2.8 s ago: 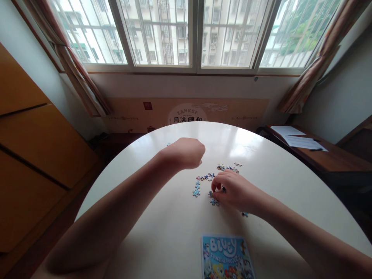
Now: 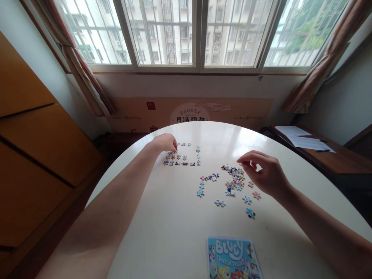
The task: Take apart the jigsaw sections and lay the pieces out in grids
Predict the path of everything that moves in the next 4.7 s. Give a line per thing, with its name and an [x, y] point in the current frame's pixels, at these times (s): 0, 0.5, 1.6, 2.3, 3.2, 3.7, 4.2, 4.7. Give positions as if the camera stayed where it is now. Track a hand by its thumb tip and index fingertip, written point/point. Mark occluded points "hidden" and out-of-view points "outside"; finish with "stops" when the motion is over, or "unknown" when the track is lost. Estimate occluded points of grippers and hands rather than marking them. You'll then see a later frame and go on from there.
teal jigsaw piece: hidden hidden hidden hidden [230, 169] [230, 171] [225, 175] [184, 147]
left hand: [175, 152]/[176, 150] [183, 145]/[185, 142] [225, 181]/[222, 171] [234, 199]/[226, 180] [223, 180]/[215, 166] [220, 178]/[224, 171] [221, 175]/[225, 175] [183, 145]/[185, 145]
right hand: [244, 164]/[239, 166] [243, 167]/[238, 166] [234, 168]/[227, 164] [230, 169]/[225, 167] [230, 171]/[226, 170] [232, 173]/[232, 173] [227, 174]/[224, 173] [243, 157]/[241, 158]

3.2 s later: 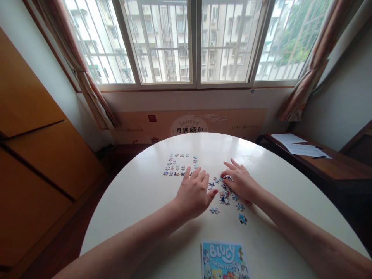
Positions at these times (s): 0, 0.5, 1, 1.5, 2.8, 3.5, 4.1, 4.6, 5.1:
teal jigsaw piece: [224, 178] [223, 180] [217, 183] [183, 158] [180, 163] stops
navy and white jigsaw piece: [223, 199] [223, 199] [223, 199] [223, 199] [223, 199] [223, 199] [226, 200] [230, 208] [229, 208]
left hand: [217, 189]/[210, 175] [214, 186]/[217, 180] [214, 183]/[217, 184] [182, 157]/[184, 157] [181, 162]/[180, 162] [201, 177]/[204, 179] [196, 188]/[195, 185] [201, 191]/[194, 192] [193, 184]/[201, 186]
right hand: [225, 180]/[222, 179] [225, 181]/[226, 182] [218, 182]/[217, 182] [234, 167]/[232, 168] [234, 167]/[231, 168] [235, 169]/[232, 169] [238, 206]/[232, 210] [240, 213]/[238, 220] [239, 196]/[225, 195]

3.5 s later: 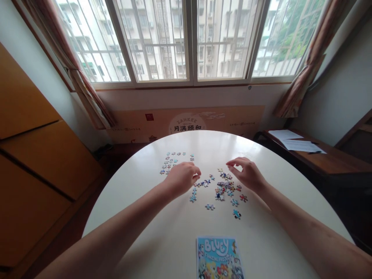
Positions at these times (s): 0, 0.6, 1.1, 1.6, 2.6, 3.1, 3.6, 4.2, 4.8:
navy and white jigsaw piece: [219, 195] [220, 197] [225, 204] stops
left hand: [197, 176]/[199, 177] [192, 186]/[190, 183] [197, 189]/[190, 190] [188, 183]/[197, 184] [210, 199]/[214, 189] [218, 202]/[221, 191] [214, 195]/[216, 187] [214, 197]/[216, 191] [211, 192]/[213, 189]
right hand: [230, 166]/[227, 167] [232, 203]/[226, 206] [233, 209]/[232, 216] [234, 192]/[220, 192] [236, 188]/[223, 189] [238, 188]/[224, 189] [231, 188]/[221, 188] [221, 190]/[219, 189] [224, 185]/[220, 187]

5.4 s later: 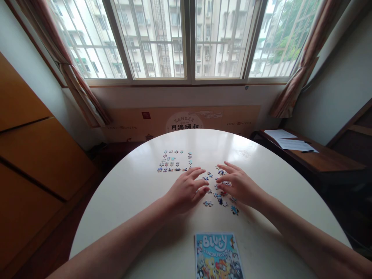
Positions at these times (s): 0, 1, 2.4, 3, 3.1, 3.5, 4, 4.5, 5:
pale multicolored jigsaw piece: [217, 187] [214, 186] [182, 162] [183, 164] stops
left hand: [209, 188]/[210, 186] [212, 188]/[211, 187] [158, 153]/[164, 155] [160, 153]/[166, 156] [161, 153]/[167, 157] [169, 157]/[173, 163] [189, 180]/[191, 183] stops
right hand: [219, 186]/[216, 186] [217, 189]/[215, 190] [182, 162]/[180, 160] [184, 164]/[183, 165] [185, 165]/[184, 166] [192, 148]/[191, 149] [223, 179]/[223, 182] [224, 177]/[225, 180] [221, 178]/[220, 180]

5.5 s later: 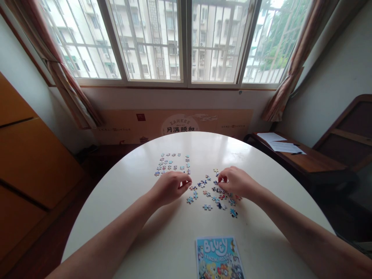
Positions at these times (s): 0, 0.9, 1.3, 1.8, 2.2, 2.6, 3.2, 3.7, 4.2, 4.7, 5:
dark patterned jigsaw piece: [220, 181] [207, 186] [198, 165] [179, 161] [179, 162] [181, 163] stops
left hand: [189, 183]/[191, 187] [202, 191]/[206, 192] [184, 194]/[184, 197] [175, 200]/[170, 203] [176, 202]/[170, 205] [184, 205]/[172, 207] [181, 200]/[172, 205] [186, 198]/[174, 202] [186, 197]/[174, 200] stops
right hand: [221, 184]/[219, 185] [209, 187]/[205, 185] [198, 164]/[195, 163] [181, 161]/[179, 159] [180, 161]/[179, 160] [183, 164]/[182, 163] [213, 146]/[212, 145] [228, 173]/[218, 176] [234, 171]/[222, 174] [237, 171]/[227, 176] [233, 171]/[222, 173]

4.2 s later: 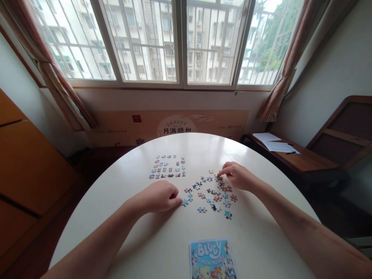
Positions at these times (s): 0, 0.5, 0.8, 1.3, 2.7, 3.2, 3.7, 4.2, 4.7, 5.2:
dark blue jigsaw piece: hidden hidden hidden hidden hidden [223, 178] [220, 177] [220, 176] [227, 159] [205, 180]
left hand: [181, 200]/[168, 204] [181, 200]/[168, 204] [181, 200]/[167, 202] [181, 200]/[167, 204] [183, 200]/[170, 206] [183, 200]/[170, 206] [183, 200]/[170, 206] [182, 200]/[169, 206] [182, 199]/[170, 203] [197, 181]/[198, 178]
right hand: [228, 173]/[217, 176] [232, 172]/[222, 178] [228, 173]/[217, 175] [221, 175]/[220, 176] [221, 177]/[219, 173] [228, 175]/[223, 175] [219, 178]/[219, 177] [222, 178]/[220, 177] [225, 161]/[229, 161] [208, 182]/[210, 179]

